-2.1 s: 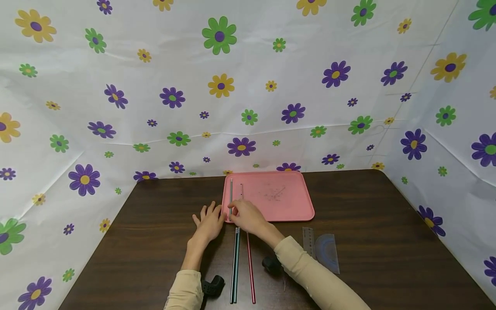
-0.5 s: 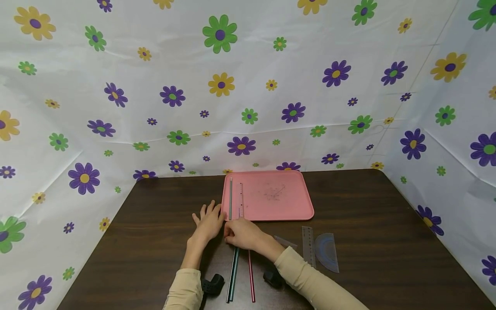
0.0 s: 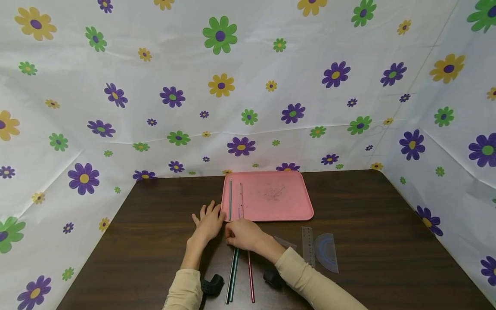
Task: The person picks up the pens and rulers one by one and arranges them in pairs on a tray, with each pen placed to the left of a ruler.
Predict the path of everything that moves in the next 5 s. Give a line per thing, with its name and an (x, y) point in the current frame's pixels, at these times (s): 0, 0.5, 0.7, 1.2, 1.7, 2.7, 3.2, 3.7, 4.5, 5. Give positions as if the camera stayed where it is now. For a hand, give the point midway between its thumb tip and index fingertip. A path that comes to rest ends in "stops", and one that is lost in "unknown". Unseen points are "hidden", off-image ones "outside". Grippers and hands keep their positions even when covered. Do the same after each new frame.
black pencil: (232, 264) (228, 264) (228, 264) (227, 264) (230, 264) (234, 264) (234, 264) (235, 260) (239, 250) (242, 242)
right hand: (230, 243) (230, 245) (231, 246) (229, 247) (231, 247) (231, 245) (230, 243) (230, 239) (234, 226) (236, 220)

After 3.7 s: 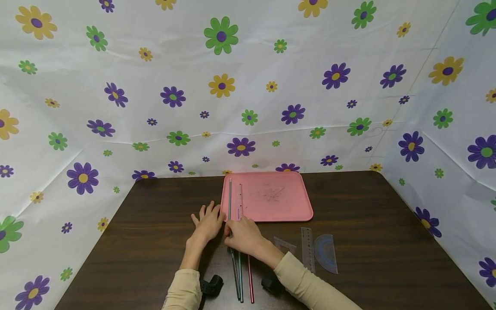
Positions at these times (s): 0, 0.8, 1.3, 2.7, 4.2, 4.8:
black pencil: (234, 261) (238, 250) (241, 242) (248, 216) (250, 204) (250, 200)
right hand: (230, 240) (233, 226) (235, 221) (246, 206) (250, 197) (250, 194)

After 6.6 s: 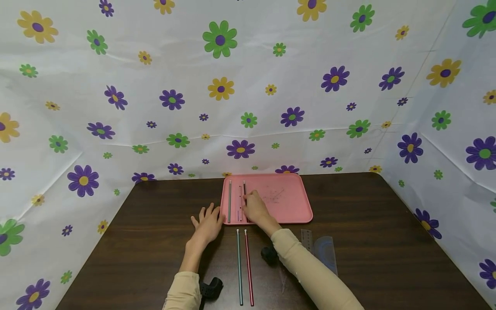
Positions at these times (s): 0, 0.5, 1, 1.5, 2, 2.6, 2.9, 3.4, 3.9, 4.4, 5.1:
right hand: (247, 202) (245, 203) (246, 205) (246, 207) (242, 219) (248, 233) (251, 236) (260, 235) (268, 237) (271, 239) (273, 253)

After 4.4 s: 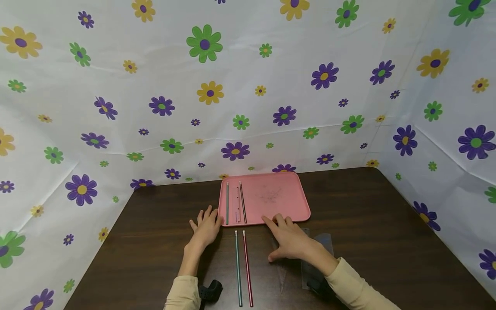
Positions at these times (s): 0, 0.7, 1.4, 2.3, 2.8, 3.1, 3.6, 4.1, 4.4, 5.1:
clear triangular ruler: (283, 263) (283, 263) (282, 259) (278, 258) (277, 256) (276, 255) (274, 249) (272, 242) (269, 236) (267, 229)
right hand: (268, 240) (271, 253) (272, 265) (270, 259) (267, 255) (265, 250) (263, 240) (261, 231) (260, 228) (258, 221)

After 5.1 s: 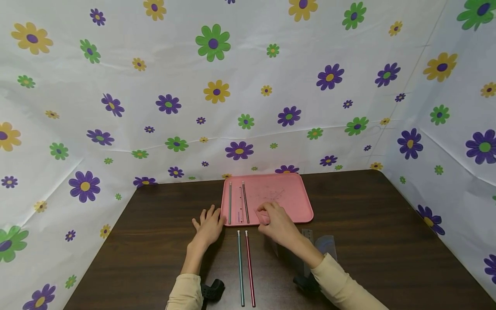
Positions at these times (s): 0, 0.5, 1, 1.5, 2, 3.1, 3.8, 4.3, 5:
clear triangular ruler: (271, 228) (269, 222) (266, 217) (263, 212) (261, 206) (258, 204) stops
right hand: (262, 220) (261, 216) (259, 212) (258, 207) (257, 203) stops

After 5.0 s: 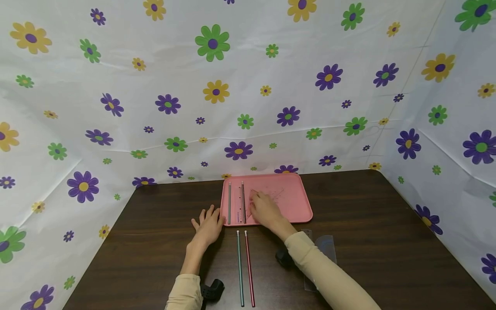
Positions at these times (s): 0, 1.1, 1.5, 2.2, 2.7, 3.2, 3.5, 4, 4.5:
right hand: (254, 203) (248, 211) (242, 218) (236, 230) (236, 237) (235, 244) (236, 247) stops

